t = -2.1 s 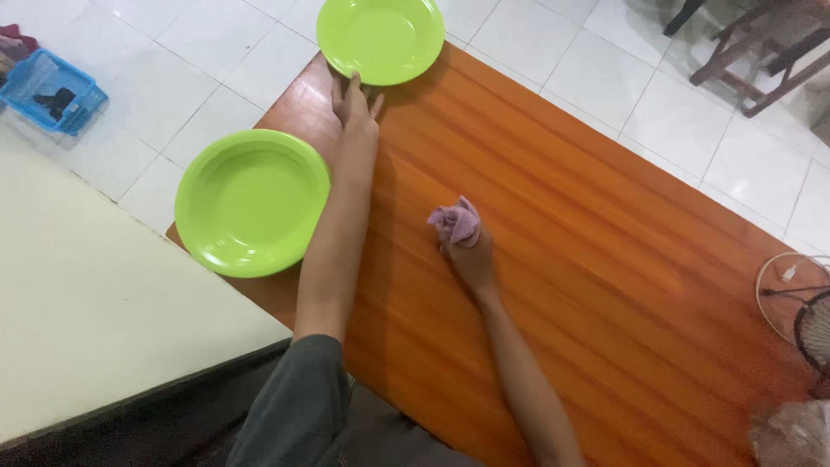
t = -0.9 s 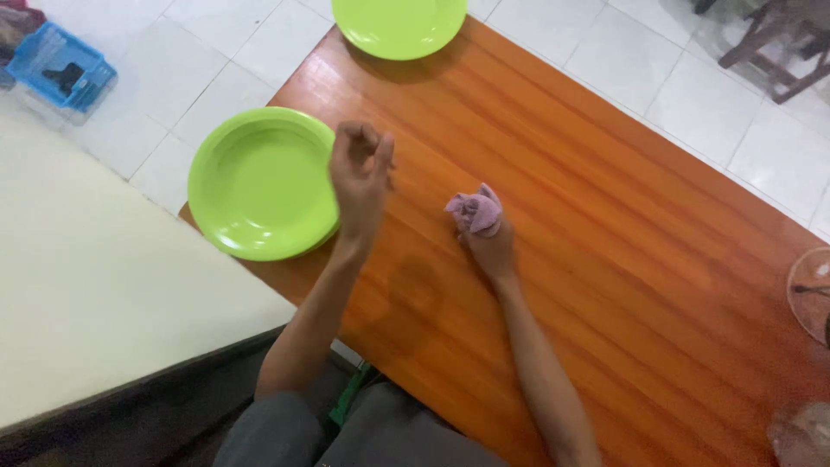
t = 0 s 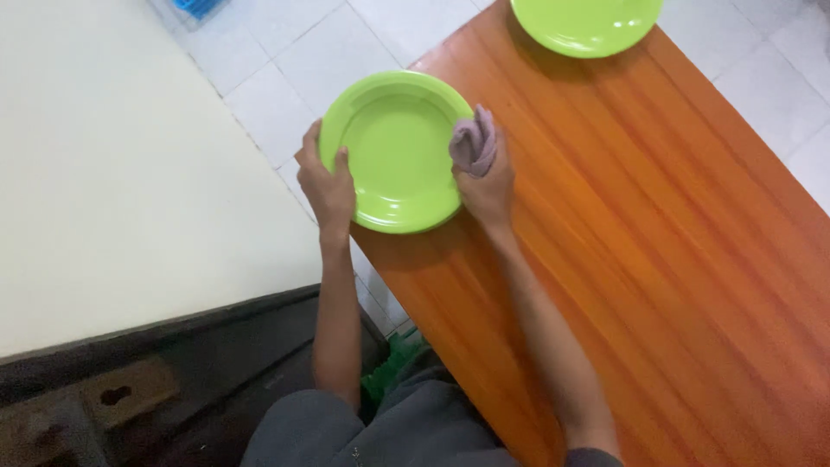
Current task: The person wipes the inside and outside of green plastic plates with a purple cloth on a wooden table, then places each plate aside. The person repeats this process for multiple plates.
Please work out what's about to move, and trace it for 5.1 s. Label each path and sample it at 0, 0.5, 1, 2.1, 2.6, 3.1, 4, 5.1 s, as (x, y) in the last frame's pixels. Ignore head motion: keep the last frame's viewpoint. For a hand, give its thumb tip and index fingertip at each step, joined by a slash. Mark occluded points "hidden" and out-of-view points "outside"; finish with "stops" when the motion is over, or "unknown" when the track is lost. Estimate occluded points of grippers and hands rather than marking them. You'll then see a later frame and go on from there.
green plastic plate: (398, 150) (389, 144) (574, 179) (636, 379) (641, 389) (623, 380) (626, 388) (631, 388)
purple cloth: (473, 143) (480, 153) (657, 243) outside (638, 395) (616, 380) (689, 439) (713, 362)
left hand: (339, 152)/(314, 119) (339, 140)/(319, 100) (556, 166)/(559, 111) (650, 318)/(631, 295) (684, 331)/(703, 299) (656, 321)/(688, 314) (656, 325)/(697, 320) (666, 332)/(698, 320)
right hand: (455, 164)/(478, 110) (459, 167)/(487, 118) (634, 249)/(679, 216) (733, 456)/(798, 456) (594, 416)/(615, 392) (575, 400)/(610, 365) (650, 438)/(680, 411) (692, 370)/(773, 344)

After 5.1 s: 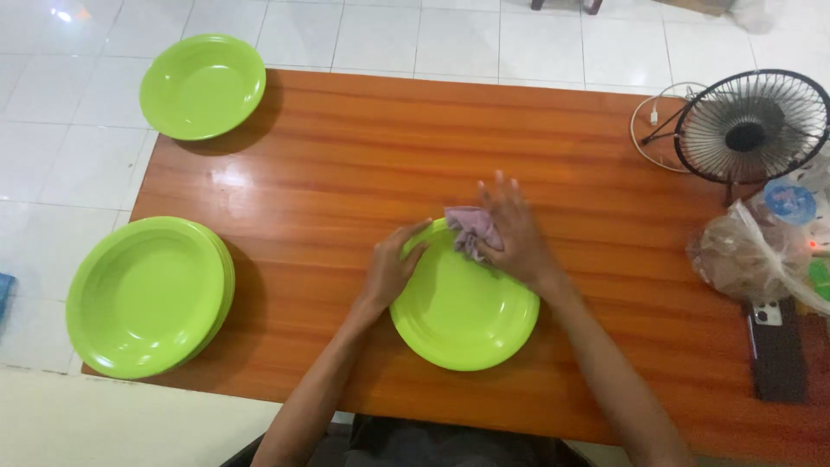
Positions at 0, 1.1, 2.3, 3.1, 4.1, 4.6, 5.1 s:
green plastic plate: (464, 293) (456, 287) (449, 281) (451, 283) stops
purple cloth: (473, 231) (513, 299) (496, 260) (485, 313) (426, 298) (427, 276) (467, 261)
left hand: (426, 242)/(432, 217) (414, 240)/(417, 215) (409, 236)/(407, 212) (412, 235)/(409, 213) (417, 240)/(414, 218) stops
right hand: (477, 246)/(478, 190) (520, 300)/(507, 296) (498, 258)/(497, 215) (481, 318)/(486, 297) (412, 324)/(413, 291) (416, 308)/(417, 267) (455, 291)/(451, 263)

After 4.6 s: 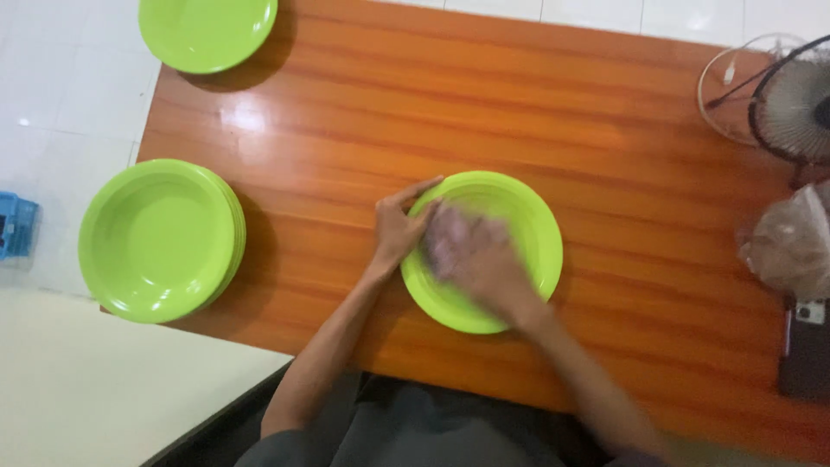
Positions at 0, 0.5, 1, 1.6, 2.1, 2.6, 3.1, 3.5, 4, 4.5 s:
green plastic plate: (481, 252) (479, 253) (479, 251) (476, 246) (482, 246) (479, 249) (482, 251) (472, 267) (466, 235) (465, 238)
purple cloth: (447, 240) (493, 227) (541, 278) (528, 229) (509, 188) (533, 261) (495, 180) (544, 266) (479, 171) (494, 298)
left hand: (441, 199)/(439, 176) (443, 199)/(441, 174) (440, 198)/(435, 176) (434, 195)/(429, 174) (440, 199)/(434, 175) (433, 198)/(430, 177) (435, 197)/(432, 174) (440, 206)/(440, 182) (417, 192)/(413, 170) (416, 189)/(410, 170)
right hand: (435, 273)/(437, 229) (478, 258)/(474, 227) (528, 298)/(527, 263) (524, 249)/(518, 211) (494, 213)/(496, 163) (531, 272)/(529, 227) (481, 194)/(474, 152) (531, 269)/(529, 235) (476, 192)/(471, 147) (469, 315)/(461, 275)

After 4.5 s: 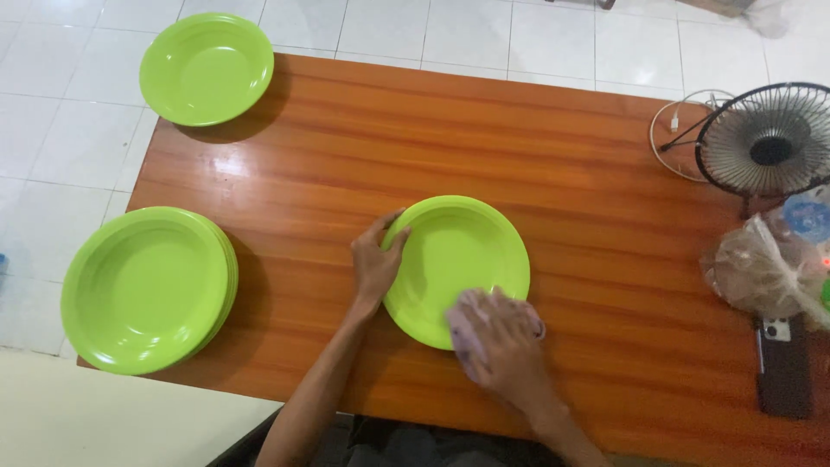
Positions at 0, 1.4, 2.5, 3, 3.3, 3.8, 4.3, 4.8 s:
green plastic plate: (455, 272) (478, 222) (506, 269) (484, 245) (507, 274) (483, 239) (422, 203) (473, 237)
purple cloth: (485, 330) (435, 258) (473, 239) (440, 274) (508, 227) (434, 284) (454, 261) (425, 280)
left hand: (408, 228)/(403, 210) (428, 227)/(434, 230) (461, 274)/(456, 270) (413, 255)/(447, 263) (456, 279)/(462, 277) (403, 249)/(451, 249) (352, 216)/(378, 202) (395, 249)/(421, 246)
right hand: (462, 347)/(453, 308) (442, 293)/(441, 258) (462, 270)/(465, 228) (429, 312)/(430, 280) (494, 251)/(506, 232) (416, 318)/(425, 275) (445, 296)/(451, 272) (419, 321)/(426, 282)

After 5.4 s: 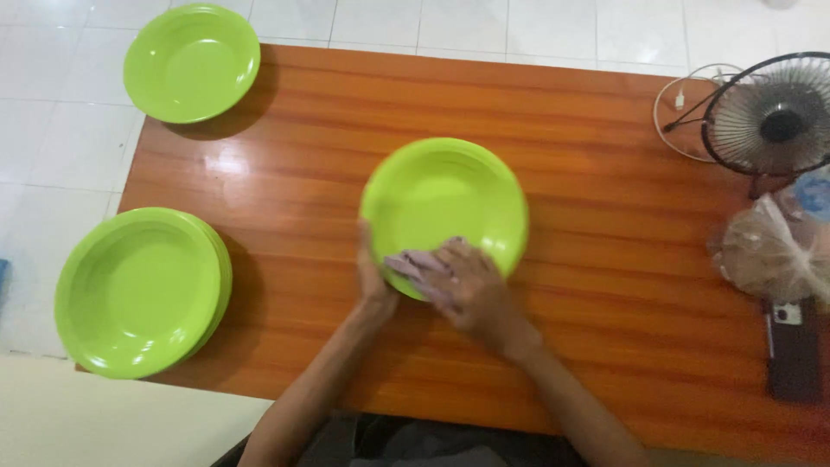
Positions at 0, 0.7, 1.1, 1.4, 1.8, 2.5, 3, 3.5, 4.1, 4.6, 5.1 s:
green plastic plate: (444, 219) (426, 197) (481, 239) (499, 253) (523, 292) (478, 243) (472, 249) (459, 226) (467, 233) (470, 224) (484, 234)
purple cloth: (428, 270) (461, 229) (422, 262) (429, 261) (525, 217) (390, 226) (458, 191) (526, 196) (459, 189) (493, 183) (525, 203)
left hand: (354, 208)/(417, 221) (359, 219)/(386, 207) (399, 243)/(435, 248) (442, 312)/(453, 269) (472, 311)/(467, 305) (420, 271)/(421, 267) (417, 268)/(421, 263) (406, 249)/(400, 255) (406, 264)/(402, 269) (418, 252)/(412, 263) (435, 257)/(443, 238)
right hand: (424, 297)/(420, 268) (468, 262)/(460, 234) (416, 302)/(418, 276) (417, 304)/(425, 270) (489, 245)/(497, 224) (377, 235)/(387, 225) (456, 182)/(468, 178) (519, 214)/(529, 168) (435, 188)/(407, 170) (482, 178)/(508, 158) (513, 198)/(540, 180)

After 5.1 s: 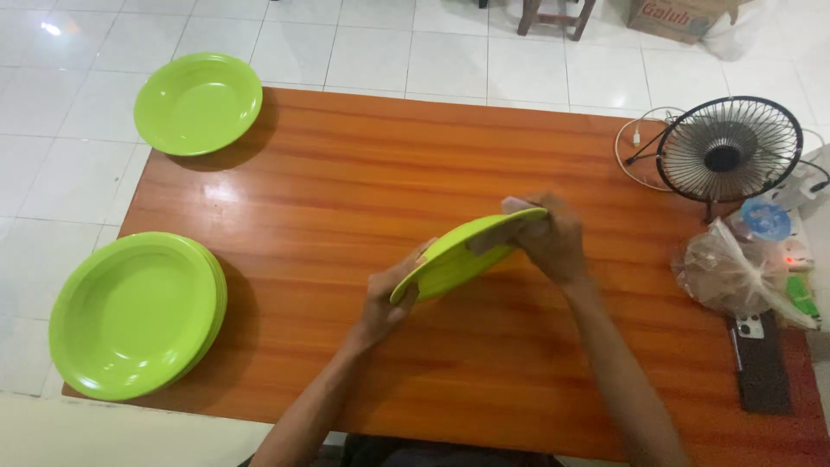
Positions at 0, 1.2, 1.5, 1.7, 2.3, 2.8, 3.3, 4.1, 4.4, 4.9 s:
green plastic plate: (467, 254) (462, 190) (474, 187) (490, 231) (494, 158) (497, 166) (522, 161) (463, 189) (484, 192) (491, 194)
purple cloth: (506, 226) (510, 168) (520, 159) (507, 199) (542, 149) (578, 163) (548, 156) (542, 186) (554, 179) (582, 200)
left hand: (420, 276)/(428, 257) (412, 235)/(412, 234) (429, 225)/(427, 217) (459, 237)/(465, 226) (448, 153)/(460, 125) (496, 171)/(531, 149) (428, 185)/(429, 187) (452, 199)/(490, 189) (460, 190)/(491, 188) (466, 192)/(507, 193)
right hand: (494, 221)/(520, 205) (509, 162)/(531, 158) (522, 147)/(548, 127) (507, 195)/(514, 170) (546, 147)/(542, 118) (541, 154)/(541, 149) (540, 153)/(573, 99) (516, 207)/(523, 153) (535, 189)/(539, 150) (553, 195)/(576, 196)

